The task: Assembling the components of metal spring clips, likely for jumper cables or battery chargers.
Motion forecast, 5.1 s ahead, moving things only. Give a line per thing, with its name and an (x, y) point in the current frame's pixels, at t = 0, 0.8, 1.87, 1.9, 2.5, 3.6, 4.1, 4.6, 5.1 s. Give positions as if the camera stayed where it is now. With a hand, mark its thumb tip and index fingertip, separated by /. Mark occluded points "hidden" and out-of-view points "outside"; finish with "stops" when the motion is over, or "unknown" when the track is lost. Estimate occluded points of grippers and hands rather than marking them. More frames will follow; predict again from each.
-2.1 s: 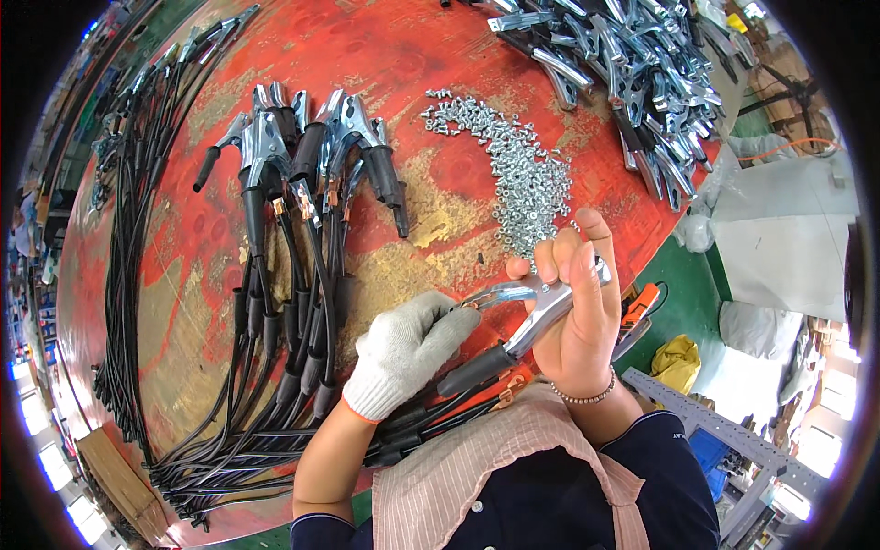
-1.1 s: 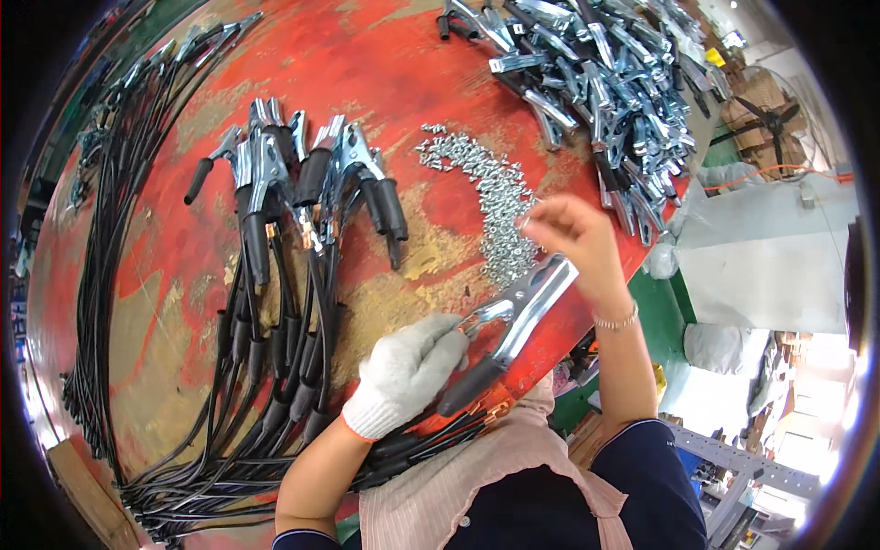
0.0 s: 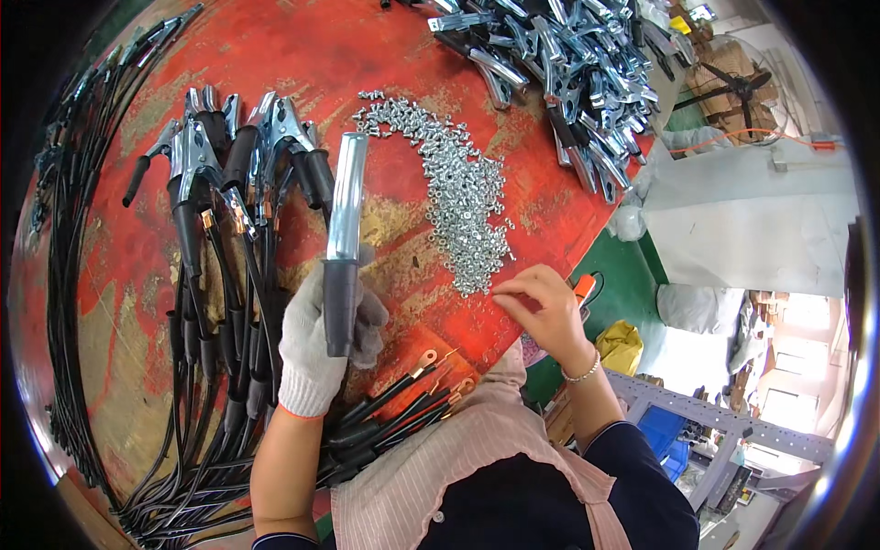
metal spring clamp with black grip: (345, 227) (450, 249) (445, 246) (446, 246) (445, 245) (436, 242) (394, 236) (277, 172) (285, 170)
black cable with copper lug: hidden (403, 294) (398, 292) (398, 292) (399, 291) (391, 290) (344, 283) hidden hidden
left hand: (351, 283)/(363, 261) (393, 307)/(394, 273) (390, 305)/(395, 272) (390, 304)/(396, 272) (390, 305)/(396, 272) (384, 305)/(386, 269) (345, 297)/(341, 263) (257, 251)/(228, 228) (304, 331)/(285, 307)
right hand: (502, 296)/(504, 286) (435, 298)/(438, 282) (402, 291)/(405, 275) (402, 291)/(405, 274) (406, 290)/(408, 273) (421, 303)/(405, 280) (415, 299)/(422, 285) (551, 212)/(561, 193) (598, 44)/(613, 25)

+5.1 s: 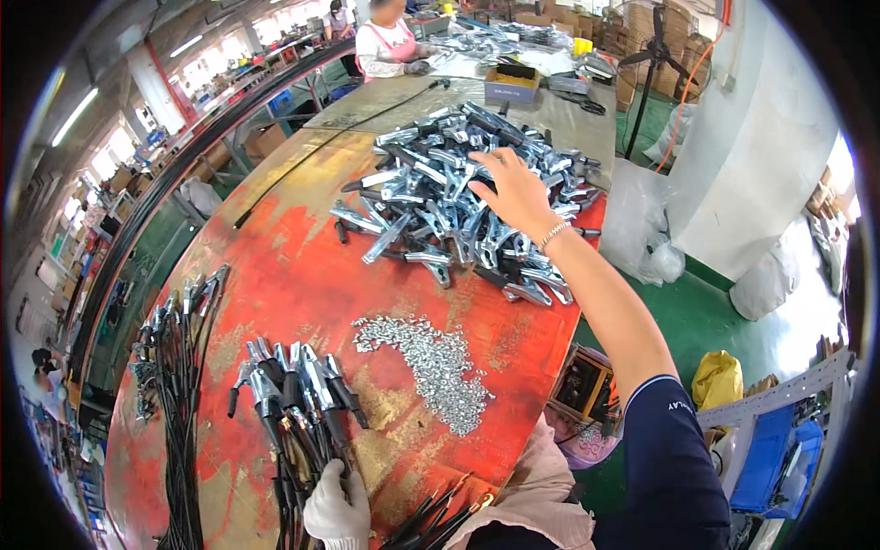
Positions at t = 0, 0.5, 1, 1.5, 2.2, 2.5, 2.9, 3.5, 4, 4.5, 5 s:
metal spring clamp with black grip: hidden (523, 152) (540, 356) (499, 373) (461, 435) (470, 438) (469, 436) (469, 438) (442, 428) (416, 417) (463, 423)
black cable with copper lug: hidden hidden (426, 502) (394, 455) (417, 461) (423, 460) (422, 460) (422, 461) (416, 444) stops
left hand: (353, 478)/(337, 465) (381, 518)/(369, 505) (415, 517)/(407, 507) (394, 465)/(391, 458) (424, 467)/(422, 477) (425, 464)/(425, 480) (425, 464)/(425, 479) (424, 465)/(424, 481) (409, 454)/(417, 446) (398, 447)/(408, 440) (414, 458)/(423, 447)
right hand: (474, 189)/(474, 161) (540, 167)/(536, 150) (573, 338)/(538, 331) (539, 359)/(499, 351) (470, 440)/(455, 408) (470, 443)/(455, 413) (469, 437)/(455, 412) (468, 440)/(454, 413) (465, 354)/(455, 351) (452, 325)/(457, 320) (433, 433)/(429, 422)

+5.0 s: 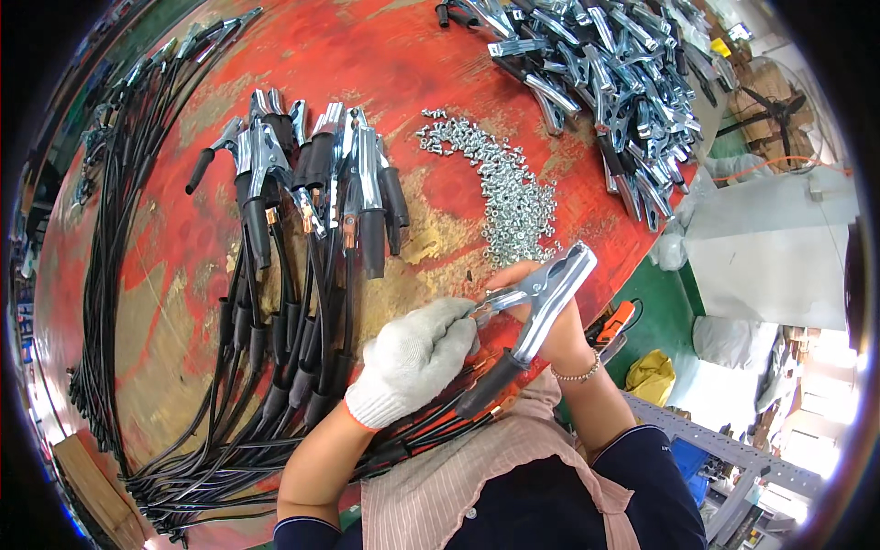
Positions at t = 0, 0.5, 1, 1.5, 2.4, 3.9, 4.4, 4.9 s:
metal spring clamp with black grip: (546, 302) (554, 323) (437, 234) (480, 251) (489, 252) (457, 247) (378, 223) (307, 158)
black cable with copper lug: (470, 315) (458, 306) (447, 297) (435, 288) (435, 289) hidden hidden hidden
left hand: (463, 325)/(473, 312) (463, 333)/(477, 292) (432, 284)/(443, 278) (438, 300)/(441, 272) (440, 298)/(444, 273) (423, 290)/(424, 264) (341, 277)/(330, 245) (295, 282)/(253, 243)
right hand: (499, 299)/(494, 281) (510, 317)/(490, 307) (560, 190)/(558, 181) (499, 264)/(506, 250) (454, 289)/(457, 275) (455, 299)/(462, 287) (487, 290)/(495, 281) (670, 133)/(677, 117)

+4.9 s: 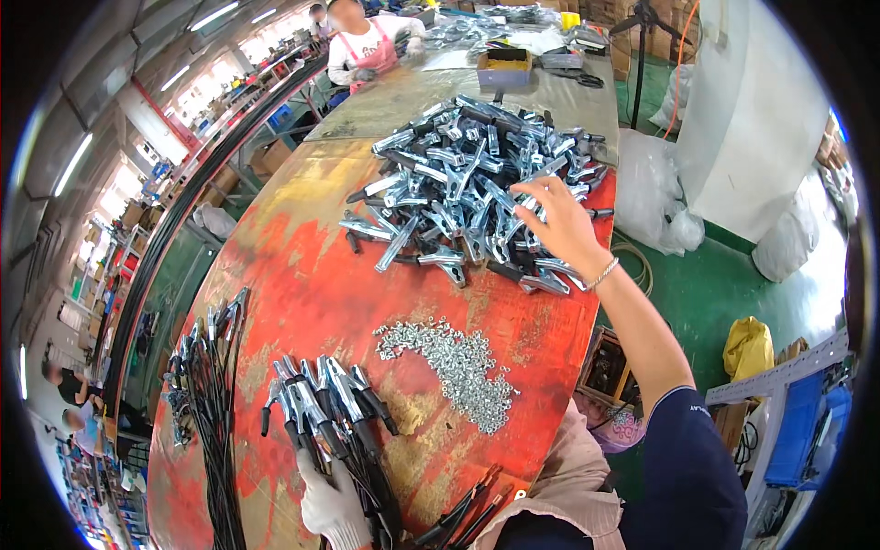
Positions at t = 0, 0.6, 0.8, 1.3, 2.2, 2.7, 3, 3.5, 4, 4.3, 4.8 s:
metal spring clamp with black grip: hidden hidden (526, 189) (529, 323) (504, 414) (508, 430) (505, 432) (501, 433) (453, 415) (452, 414) (500, 420)
black cable with copper lug: hidden (475, 492) (470, 494) (388, 481) (445, 464) (454, 469) (454, 468) (451, 464) (454, 458) (456, 454) (460, 448)
left hand: (341, 468)/(310, 455) (469, 513)/(456, 503) (456, 514)/(446, 505) (393, 491)/(386, 477) (457, 470)/(454, 475) (460, 470)/(459, 475) (457, 470)/(458, 476) (458, 466)/(455, 457) (441, 448)/(456, 442) (438, 445)/(448, 441) (456, 458)/(467, 446)
right hand: (518, 218)/(514, 198) (526, 198)/(514, 176) (530, 188)/(526, 176) (552, 296)/(513, 301) (515, 403)/(496, 390) (502, 436)/(494, 404) (496, 438)/(493, 406) (489, 437)/(492, 410) (477, 345)/(475, 337) (474, 344)/(474, 337) (474, 426)/(469, 419)

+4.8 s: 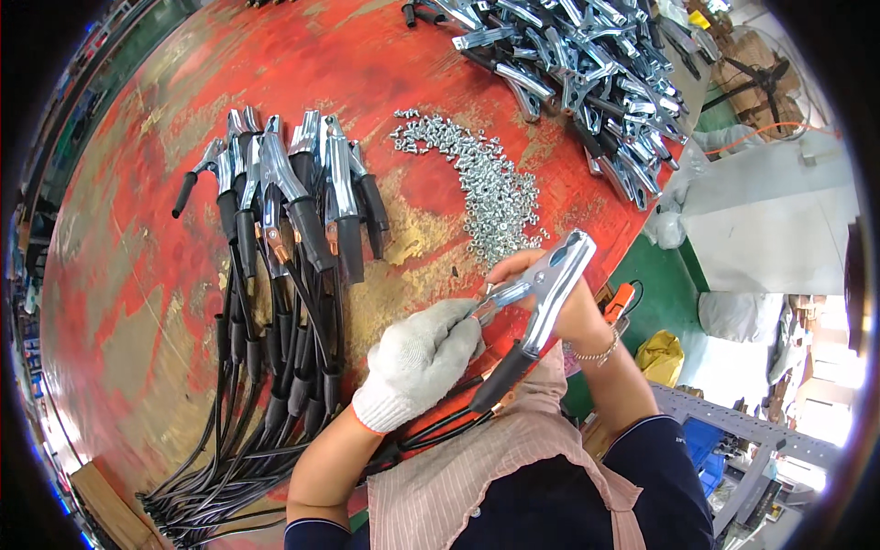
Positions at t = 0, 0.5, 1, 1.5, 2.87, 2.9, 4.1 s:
metal spring clamp with black grip: (546, 296) (547, 299) (481, 256) (484, 256) (506, 265) (508, 264) (516, 261)
black cable with copper lug: (472, 312) (474, 318) (438, 285) (443, 291) (451, 296) stops
left hand: (467, 324)/(477, 312) (470, 330)/(479, 318) (435, 297)/(441, 275) (441, 301)/(450, 278) (447, 311)/(454, 282) (447, 310)/(454, 281) (452, 312)/(462, 287)
right hand: (508, 290)/(502, 278) (499, 307)/(490, 303) (519, 307)/(514, 296) (509, 317)/(511, 307) (465, 304)/(464, 288) (465, 304)/(464, 288) (463, 300)/(471, 285)

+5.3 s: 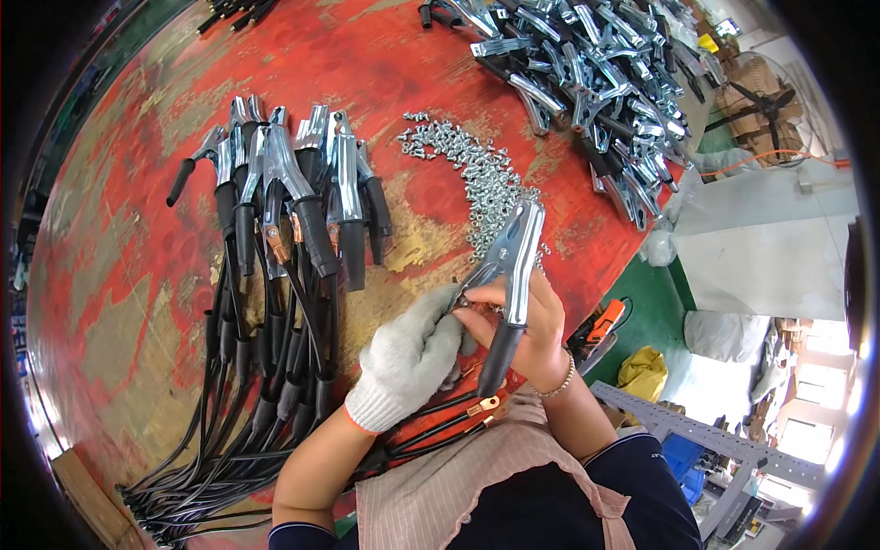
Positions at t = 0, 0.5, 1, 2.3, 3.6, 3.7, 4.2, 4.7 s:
metal spring clamp with black grip: (516, 272) (518, 277) (516, 277) (373, 171) stops
metal spring clamp with black grip: hidden hidden hidden hidden (584, 311) (580, 314) (543, 344) (544, 345)
black cable with copper lug: hidden hidden hidden (424, 401) (432, 339) (446, 347) stops
left hand: (451, 323)/(460, 297) (451, 323)/(460, 297) (448, 323)/(459, 296) (354, 344)/(364, 313) (442, 350)/(441, 344) (447, 356)/(445, 353) (456, 357)/(445, 357) (461, 360)/(445, 355)
right hand: (462, 312)/(473, 295) (462, 313)/(474, 295) (477, 325)/(479, 305) (659, 161)/(659, 135) (610, 323)/(575, 290) (608, 320)/(570, 288) (563, 356)/(538, 312) (571, 360)/(542, 316)

